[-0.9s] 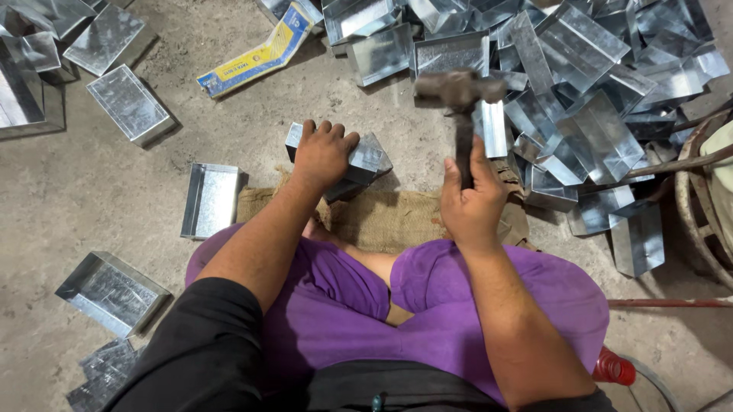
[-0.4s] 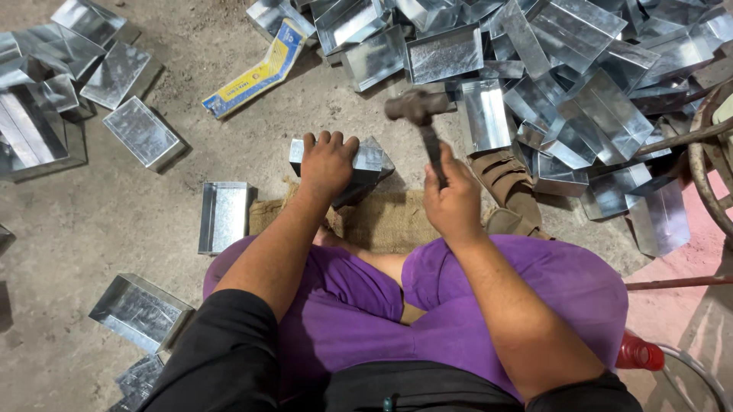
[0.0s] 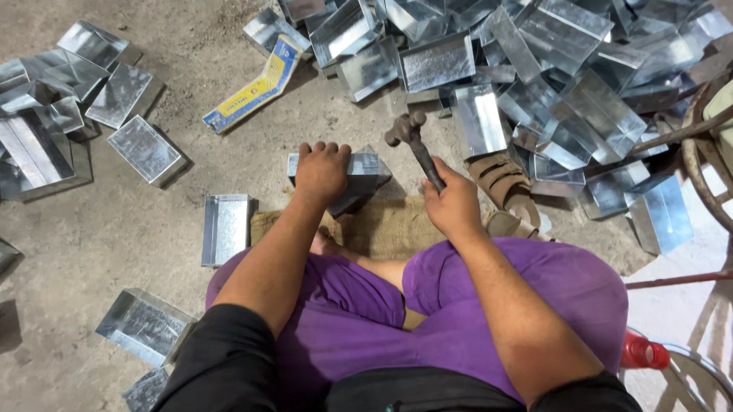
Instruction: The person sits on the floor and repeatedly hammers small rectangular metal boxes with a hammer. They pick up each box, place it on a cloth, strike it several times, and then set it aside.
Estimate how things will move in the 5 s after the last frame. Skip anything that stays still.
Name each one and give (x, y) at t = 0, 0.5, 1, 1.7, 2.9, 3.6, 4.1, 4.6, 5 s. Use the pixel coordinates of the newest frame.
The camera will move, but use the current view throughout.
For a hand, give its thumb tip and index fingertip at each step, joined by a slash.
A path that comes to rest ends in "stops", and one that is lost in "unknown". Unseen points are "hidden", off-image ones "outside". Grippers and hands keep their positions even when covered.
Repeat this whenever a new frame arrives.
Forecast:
ball-peen hammer: (419, 151) (385, 162) (421, 135) (426, 134) (453, 163) (423, 156) (403, 167) (433, 144) (414, 156)
rectangular sheet-metal box: (336, 171) (335, 202) (333, 172) (333, 165) (349, 196) (333, 177) (337, 174) (341, 188) (333, 191)
left hand: (339, 163)/(341, 153) (341, 196)/(314, 157) (337, 166)/(342, 158) (339, 161)/(341, 149) (333, 174)/(338, 163) (351, 206)/(332, 146) (345, 202)/(331, 145) (347, 185)/(317, 147) (339, 181)/(310, 160)
right hand: (424, 182)/(428, 156) (399, 188)/(396, 162) (422, 165)/(428, 139) (432, 171)/(444, 140) (453, 195)/(462, 170) (429, 192)/(433, 171) (415, 197)/(415, 178) (441, 182)/(450, 152) (427, 185)/(433, 169)

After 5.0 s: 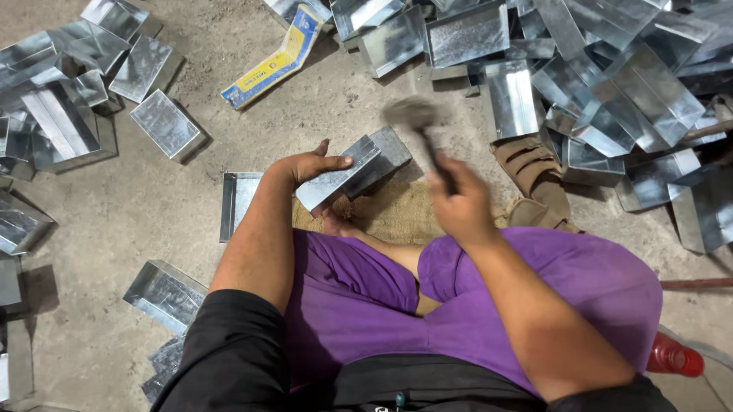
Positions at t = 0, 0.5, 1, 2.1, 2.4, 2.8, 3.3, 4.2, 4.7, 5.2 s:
ball-peen hammer: (424, 140) (440, 135) (421, 136) (444, 139) (448, 108) (383, 87) (475, 149) (466, 163) (397, 169) (433, 150)
rectangular sheet-metal box: (342, 175) (358, 135) (361, 129) (355, 170) (382, 149) (384, 143) (370, 160) (347, 163) stops
left hand: (348, 164)/(320, 143) (367, 174)/(333, 111) (370, 170)/(332, 105) (345, 149)/(343, 146) (355, 152)/(354, 126) (362, 149)/(357, 125) (354, 148)/(351, 122) (356, 162)/(330, 118) (359, 193)/(341, 127) (354, 193)/(340, 129)
right hand: (437, 171)/(444, 153) (448, 172)/(458, 143) (441, 174)/(449, 155) (450, 176)/(460, 148) (462, 155)/(473, 127) (402, 129)/(408, 113) (472, 178)/(483, 153) (463, 191)/(472, 169) (418, 189)/(417, 168) (439, 185)/(448, 159)

